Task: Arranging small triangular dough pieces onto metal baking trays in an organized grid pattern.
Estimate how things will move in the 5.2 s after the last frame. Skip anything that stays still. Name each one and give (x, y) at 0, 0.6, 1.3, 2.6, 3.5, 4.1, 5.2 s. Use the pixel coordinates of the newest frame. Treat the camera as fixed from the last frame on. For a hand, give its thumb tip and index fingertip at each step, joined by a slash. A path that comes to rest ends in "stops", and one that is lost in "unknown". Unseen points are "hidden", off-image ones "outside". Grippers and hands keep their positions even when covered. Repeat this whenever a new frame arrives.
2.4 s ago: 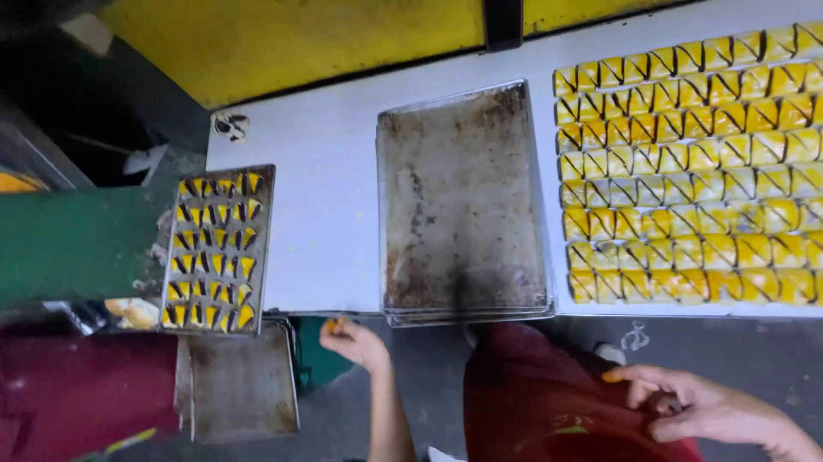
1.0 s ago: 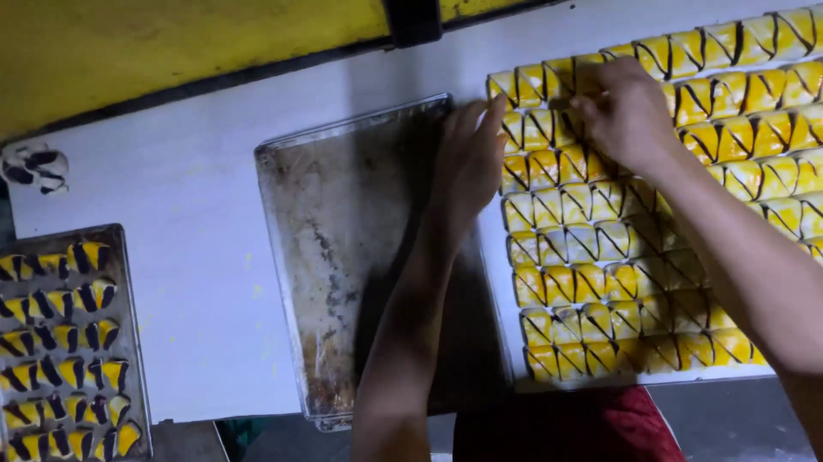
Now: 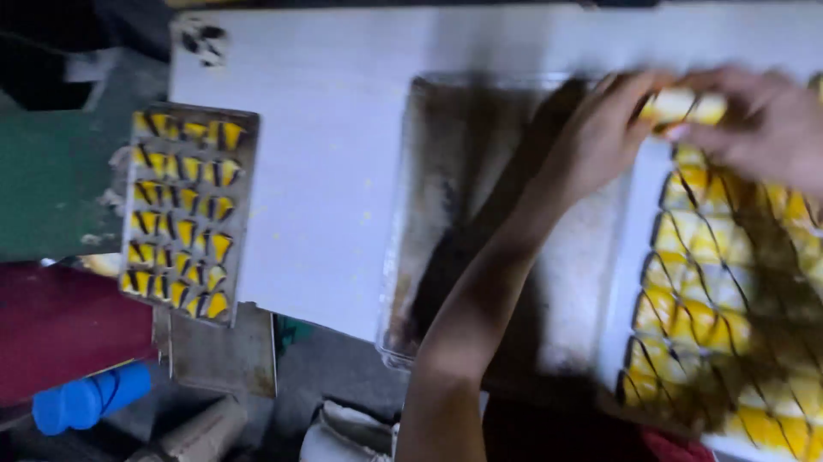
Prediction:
bunch of yellow dough triangles: (682, 108) (448, 105) (510, 110) (518, 110) stops
bunch of yellow dough triangles: (694, 155) (694, 155) (694, 155) (757, 147) (724, 152) (488, 162) (528, 159)
left hand: (645, 120)/(670, 78) (418, 104)/(419, 89) (483, 107)/(488, 81) (735, 126)/(767, 88) (700, 151)/(735, 121) (458, 168)/(454, 146) (515, 159)/(525, 141)
right hand: (666, 130)/(677, 89) (444, 103)/(455, 87) (501, 119)/(512, 81) outside (739, 175)/(765, 127) (468, 167)/(476, 152) (527, 174)/(531, 129)

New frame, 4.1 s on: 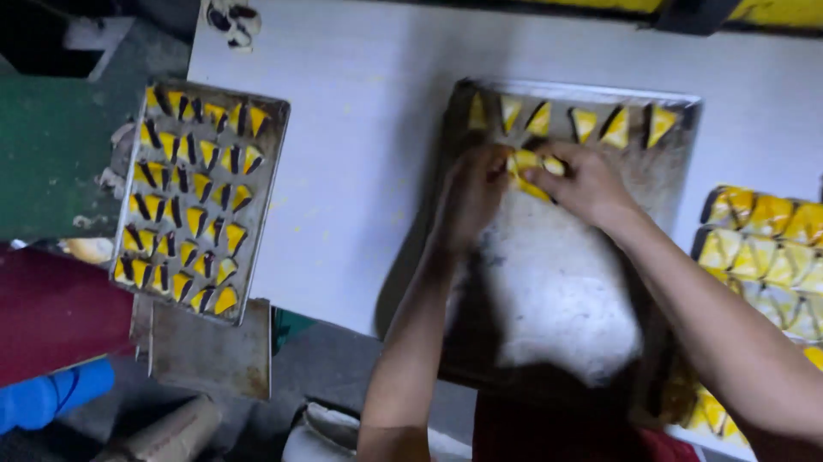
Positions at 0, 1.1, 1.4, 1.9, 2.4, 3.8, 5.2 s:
bunch of yellow dough triangles: (532, 171) (577, 170) (567, 165) (572, 166) (556, 172) stops
bunch of yellow dough triangles: (768, 214) (768, 214) (768, 214) (768, 214) (780, 218) (503, 210) (598, 218)
left hand: (511, 175)/(510, 151) (572, 169)/(584, 152) (601, 180)/(613, 149) (609, 177)/(598, 164) (769, 217)/(813, 188) (474, 207)/(475, 196) (593, 231)/(604, 207)
right hand: (524, 174)/(530, 159) (585, 185)/(591, 140) (611, 175)/(625, 145) (658, 173)/(651, 162) outside (490, 221)/(497, 204) (610, 234)/(625, 197)

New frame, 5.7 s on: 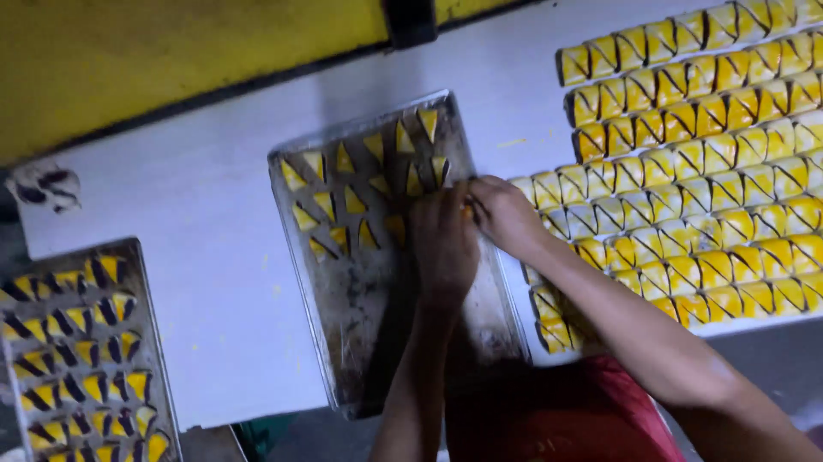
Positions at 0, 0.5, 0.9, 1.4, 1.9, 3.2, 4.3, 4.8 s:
bunch of yellow dough triangles: (548, 191) (588, 187) (544, 190) (418, 276) (368, 273) (406, 265) (398, 270) (398, 270)
bunch of yellow dough triangles: (568, 221) (568, 221) (568, 221) (568, 221) (568, 221) (568, 221) (544, 234) (465, 295)
left hand: (468, 212)/(465, 183) (580, 189)/(598, 174) (532, 187)/(535, 178) (386, 295)/(381, 279) (344, 296)/(333, 278) (424, 274)/(415, 258) (537, 223)/(536, 215) (449, 307)/(436, 275)
right hand: (475, 205)/(468, 202) (610, 175)/(604, 159) (560, 209)/(555, 177) (409, 295)/(404, 273) (357, 294)/(354, 271) (456, 256)/(450, 245) (565, 243)/(556, 210) (457, 317)/(448, 294)

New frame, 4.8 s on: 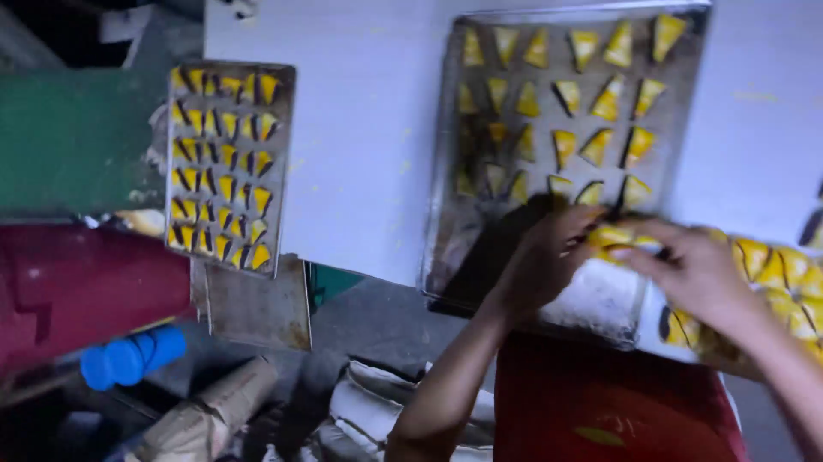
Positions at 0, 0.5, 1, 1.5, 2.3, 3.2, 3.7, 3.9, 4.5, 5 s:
bunch of yellow dough triangles: (617, 240) (476, 221) (520, 224) (543, 231) (532, 236) stops
bunch of yellow dough triangles: (759, 264) (759, 264) (759, 264) (759, 264) (755, 261) (719, 258) (496, 292) (461, 276) (508, 278) (530, 295)
left hand: (603, 242)/(604, 205) (436, 222)/(430, 197) (497, 235)/(493, 217) (552, 246)/(559, 224) (726, 272)/(767, 235) (728, 263)/(737, 248) (480, 292)/(475, 272) (445, 282)/(438, 265) (495, 292)/(497, 275) (538, 300)/(548, 288)
right hand: (614, 255)/(611, 228) (465, 239)/(473, 211) (522, 246)/(523, 220) (566, 256)/(582, 202) (794, 282)/(797, 266) (752, 284)/(766, 251) (489, 304)/(497, 284) (458, 283)/(468, 263) (512, 295)/(519, 264) (554, 316)/(571, 267)

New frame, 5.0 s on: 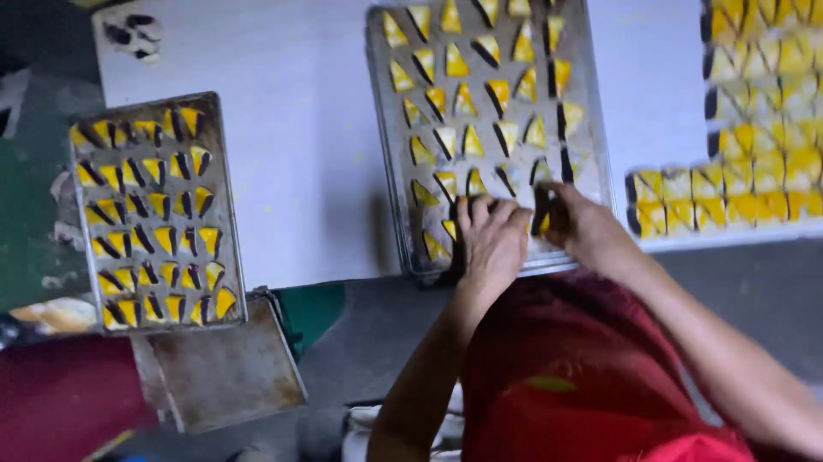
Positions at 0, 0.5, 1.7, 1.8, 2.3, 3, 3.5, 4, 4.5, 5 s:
stained metal baking tray: (489, 128) (489, 128) (514, 135) (501, 138) (324, 195) (322, 193) (320, 186) stops
bunch of yellow dough triangles: (514, 228) (523, 228) (332, 282) stops
bunch of yellow dough triangles: (676, 184) (676, 184) (676, 184) (676, 184) (676, 184) (676, 184) (728, 179) (705, 177) (669, 181) (489, 61)
left hand: (523, 230)/(528, 215) (558, 233)/(561, 213) (384, 221)/(392, 231) (372, 233)/(381, 239) (254, 318)/(248, 305) (303, 296)/(277, 308) (696, 203)/(711, 165) (767, 178)/(731, 131) (677, 187)/(677, 175) (470, 63)/(468, 42)
right hand: (543, 236)/(542, 187) (584, 227)/(585, 211) (611, 208)/(611, 204) (606, 212)/(608, 212) (455, 286)/(431, 251) (534, 291)/(523, 269) (763, 194)/(768, 174) (744, 177)/(736, 164) (681, 204)/(681, 171) (503, 56)/(494, 43)

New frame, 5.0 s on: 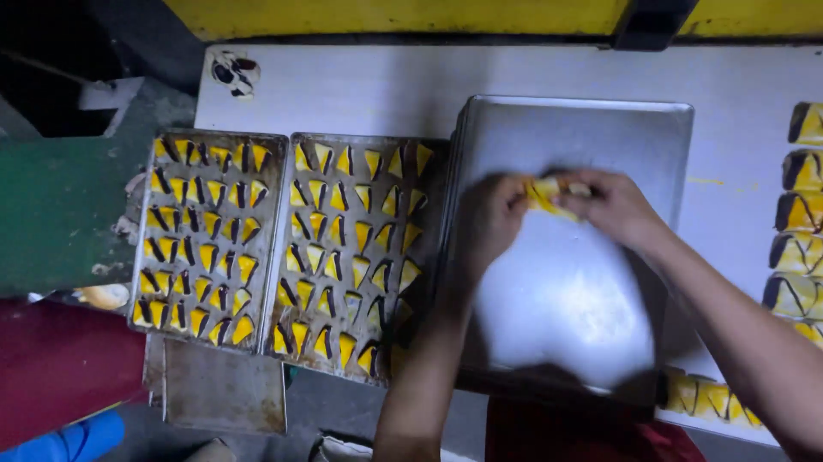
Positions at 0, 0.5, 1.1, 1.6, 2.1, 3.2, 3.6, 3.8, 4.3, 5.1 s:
bunch of yellow dough triangles: (545, 195) (519, 128) (559, 135) (585, 134) (587, 136) (571, 133) stops
bunch of yellow dough triangles: (711, 399) (711, 399) (711, 399) (711, 399) (711, 399) (771, 413) (705, 402) (724, 423) (648, 317) (577, 296)
left hand: (525, 198)/(528, 182) (495, 122)/(502, 93) (546, 132)/(549, 118) (589, 132)/(600, 123) (622, 130)/(624, 118) (770, 429)/(787, 415) (735, 427)/(757, 407) (800, 437)/(738, 421) (623, 317)/(626, 287) (552, 291)/(559, 267)
right hand: (559, 200)/(554, 182) (508, 136)/(515, 125) (573, 130)/(564, 123) (615, 141)/(635, 88) (657, 140)/(651, 130) (780, 425)/(785, 402) (729, 393)/(712, 383) (725, 436)/(726, 400) (667, 329)/(662, 312) (596, 310)/(591, 296)

